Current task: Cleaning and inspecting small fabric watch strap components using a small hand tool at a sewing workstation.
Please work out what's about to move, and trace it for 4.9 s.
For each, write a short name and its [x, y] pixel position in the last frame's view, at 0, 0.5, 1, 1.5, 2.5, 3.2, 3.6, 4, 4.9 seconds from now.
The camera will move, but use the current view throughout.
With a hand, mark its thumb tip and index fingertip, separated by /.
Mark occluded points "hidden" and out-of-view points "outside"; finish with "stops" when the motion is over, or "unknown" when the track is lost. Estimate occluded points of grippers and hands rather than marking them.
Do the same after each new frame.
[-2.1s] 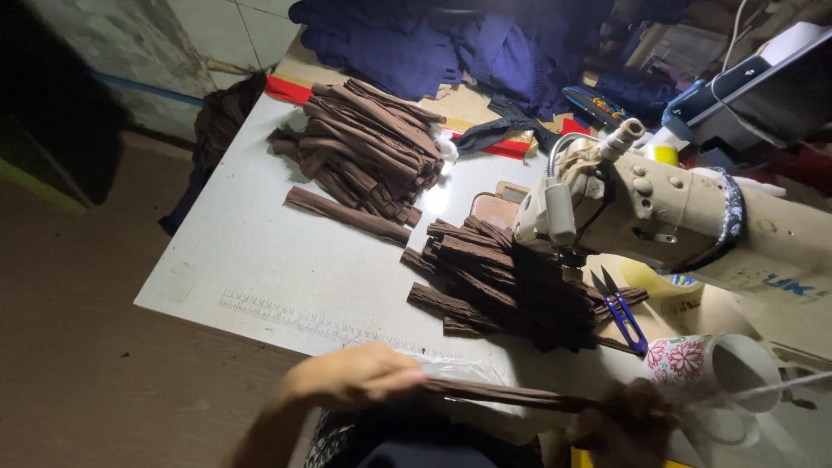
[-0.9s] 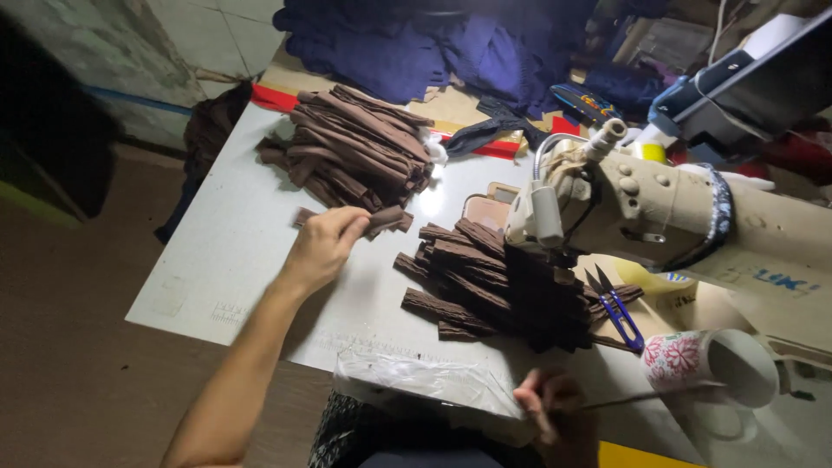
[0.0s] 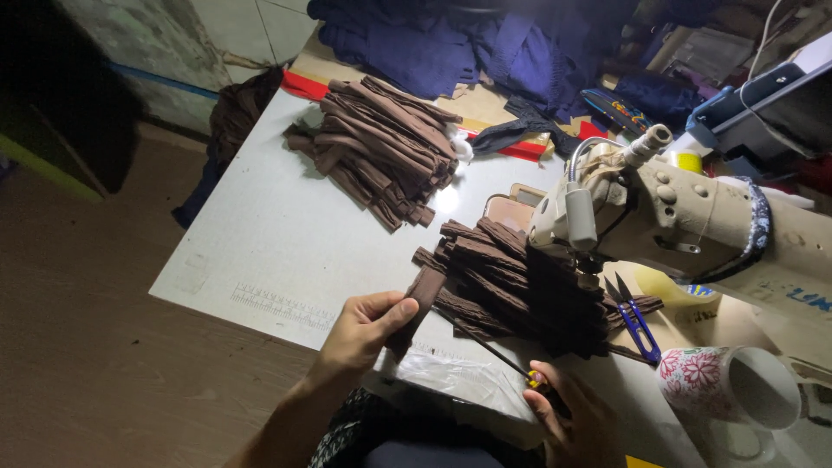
yellow-and-black screwdriver: [514, 365] [515, 365] [517, 365] [518, 367] [558, 360] [563, 356] [564, 358] [576, 371] [547, 376]
brown fabric strap: [413, 309] [416, 311] [416, 311] [416, 311] [419, 320] [428, 317] [426, 320] [422, 337] [461, 362]
left hand: [412, 306]/[415, 327] [415, 307]/[421, 318] [417, 308]/[422, 320] [418, 309]/[419, 323] [444, 320]/[438, 332] [436, 300]/[436, 305] [438, 307]/[439, 312] [448, 337]/[452, 337] [485, 365]/[488, 358]
right hand: [530, 394]/[534, 366] [533, 391]/[538, 365] [534, 392]/[539, 365] [534, 391]/[540, 365] [578, 376]/[588, 361] [594, 368]/[608, 356] [589, 370]/[606, 357] [599, 373]/[608, 358] [573, 390]/[571, 366]

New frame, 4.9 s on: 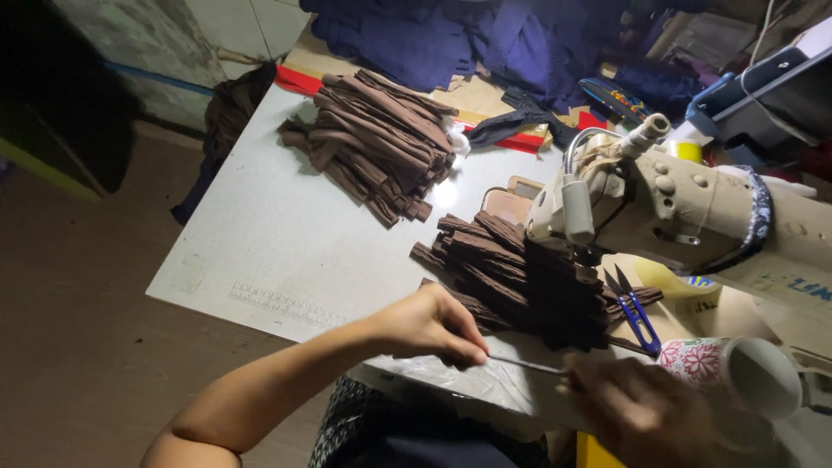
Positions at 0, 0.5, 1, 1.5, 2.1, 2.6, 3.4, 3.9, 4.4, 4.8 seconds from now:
yellow-and-black screwdriver: [546, 369] [539, 370] [515, 340] [489, 346] [484, 355] [488, 350] [489, 364] [491, 373] [453, 374] [620, 397]
brown fabric strap: [458, 358] [460, 347] [453, 248] [451, 249] [448, 261] [455, 273] [444, 285] [454, 302] [330, 235] [520, 424]
left hand: [483, 360]/[486, 353] [462, 358]/[470, 348] [405, 239]/[421, 281] [452, 268]/[475, 282] [458, 281]/[493, 312] [461, 292]/[484, 318] [451, 294]/[466, 324] [481, 323]/[487, 359] [355, 241]/[386, 258] [493, 427]/[482, 436]
right hand: [572, 384]/[569, 359] [556, 396]/[562, 365] [527, 377]/[529, 344] [494, 383]/[492, 347] [493, 389]/[487, 356] [495, 384]/[489, 349] [498, 400]/[496, 364] [491, 394]/[491, 358] [476, 419]/[473, 382] [546, 416]/[551, 412]

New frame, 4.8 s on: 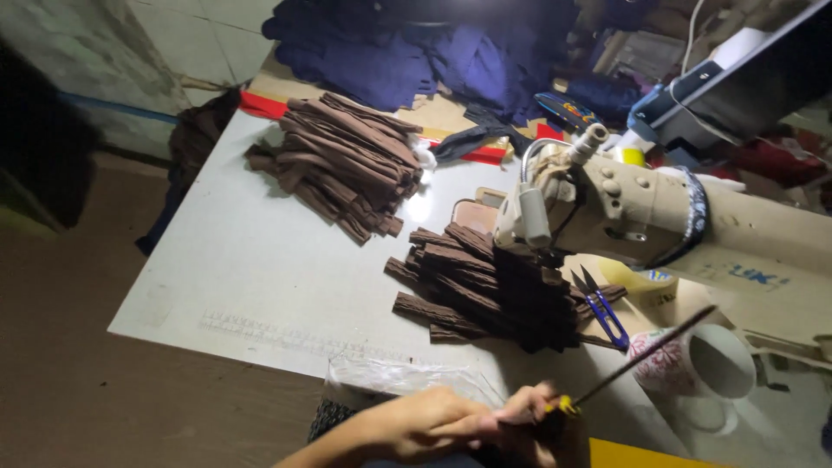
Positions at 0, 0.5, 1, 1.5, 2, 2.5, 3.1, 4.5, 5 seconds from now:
yellow-and-black screwdriver: [594, 391] [594, 391] [606, 330] [547, 414] [505, 377] [510, 371] [509, 364] [553, 351] [555, 353]
brown fabric strap: [501, 426] [514, 437] hidden hidden hidden hidden hidden hidden hidden
brown fabric strap: hidden hidden hidden [308, 158] [382, 323] [388, 351] [387, 329] [408, 322] [406, 325]
left hand: [473, 430]/[463, 442] [505, 462]/[531, 396] [398, 222]/[408, 223] [312, 155]/[318, 140] [378, 287]/[378, 258] [388, 342]/[387, 301] [387, 323]/[355, 316] [409, 326]/[404, 313] [413, 313]/[391, 300]
right hand: [527, 417]/[532, 413] [573, 424]/[559, 421] [553, 349]/[586, 356] [495, 417]/[529, 433] [493, 411]/[502, 406] [531, 398]/[532, 369] [531, 384]/[535, 360] [581, 356]/[584, 342] [583, 356]/[585, 344]

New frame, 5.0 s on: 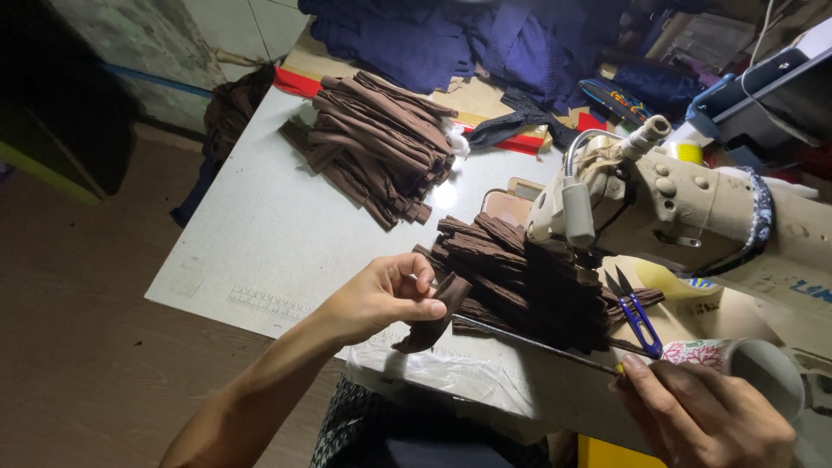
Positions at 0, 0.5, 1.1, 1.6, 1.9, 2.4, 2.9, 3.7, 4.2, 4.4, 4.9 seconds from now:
yellow-and-black screwdriver: [591, 363] [590, 368] [591, 374] [601, 353] [602, 355] [601, 355] [596, 358] [585, 357] [584, 365] [577, 368] [560, 365]
brown fabric strap: [435, 320] [434, 324] [433, 334] [447, 314] [441, 324] [440, 318] [442, 321] [443, 333] [441, 343] [454, 349] [455, 306]
left hand: [443, 308]/[421, 293] [439, 316]/[418, 298] [447, 333]/[425, 311] [446, 314]/[461, 289] [453, 313]/[454, 282] [450, 309]/[448, 278] [453, 315]/[451, 286] [459, 329]/[462, 311] [457, 339]/[471, 331] [473, 351]/[488, 342] [431, 277]/[433, 312]
right hand: [623, 368]/[627, 357] [616, 378]/[627, 363] [614, 386]/[630, 369] [633, 367]/[643, 354] [633, 376]/[647, 351] [634, 380]/[646, 350] [629, 381]/[635, 357] [616, 370]/[616, 353] [614, 377]/[616, 354] [604, 378]/[602, 364] [582, 395]/[588, 370]

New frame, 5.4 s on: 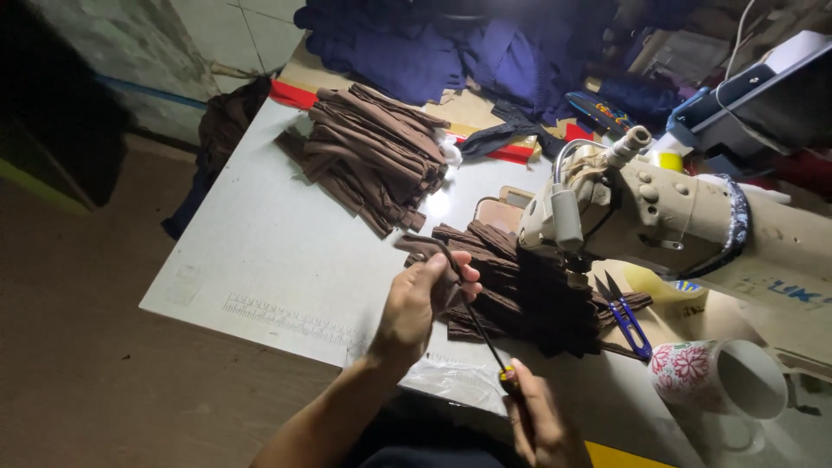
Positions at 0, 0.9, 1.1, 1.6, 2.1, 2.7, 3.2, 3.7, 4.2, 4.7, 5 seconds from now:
yellow-and-black screwdriver: [497, 358] [479, 347] [495, 342] [504, 370] [488, 368] [480, 361] [474, 362] [456, 363] [583, 390] [635, 393] [699, 386]
brown fabric strap: [439, 260] [458, 223] [469, 217] [493, 279] [466, 293] [453, 290] [448, 292] [408, 271] [518, 402] [555, 427] [530, 360]
left hand: [439, 255]/[468, 262] [480, 304]/[499, 333] [465, 280]/[502, 288] [492, 295]/[508, 331] [480, 318]/[492, 347] [454, 295]/[471, 329] [446, 307]/[488, 323] [410, 271]/[438, 277] [494, 408]/[480, 426] [483, 428]/[502, 352] [492, 358]/[509, 359]
right hand: [510, 404]/[513, 362] [500, 384]/[476, 367] [510, 382]/[496, 349] [502, 383]/[492, 363] [496, 390]/[489, 353] [487, 395]/[477, 365] [488, 392]/[470, 365] [481, 400]/[463, 374] [504, 410]/[525, 408] [553, 439]/[568, 420] [611, 387]/[635, 393]

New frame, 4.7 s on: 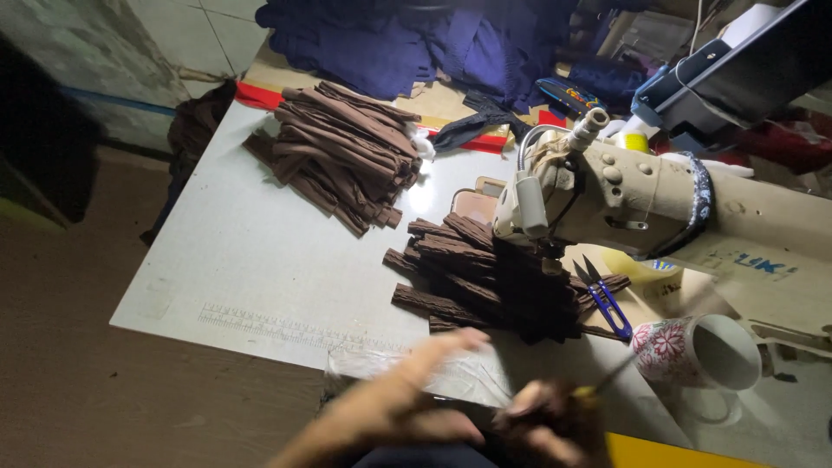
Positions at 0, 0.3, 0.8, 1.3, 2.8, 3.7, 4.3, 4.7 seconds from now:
yellow-and-black screwdriver: [608, 377] [672, 364] [614, 403] [472, 399] [493, 358] [497, 360] stops
brown fabric strap: [533, 416] [506, 351] hidden hidden hidden hidden hidden hidden
brown fabric strap: hidden hidden [285, 171] [283, 210] [373, 315] [374, 316] [375, 318] [380, 326]
left hand: [459, 423]/[475, 346] [462, 353]/[480, 353] [305, 201]/[332, 184] [260, 194]/[261, 189] [374, 310]/[358, 280] [374, 312]/[359, 282] [374, 315]/[361, 286] [383, 328]/[375, 294]
right hand: [532, 428]/[545, 408] [589, 372]/[613, 376] [548, 404]/[557, 416] [453, 427]/[466, 413] [515, 384]/[514, 351] [521, 384]/[518, 349] [521, 387]/[517, 351] [524, 385]/[525, 355]

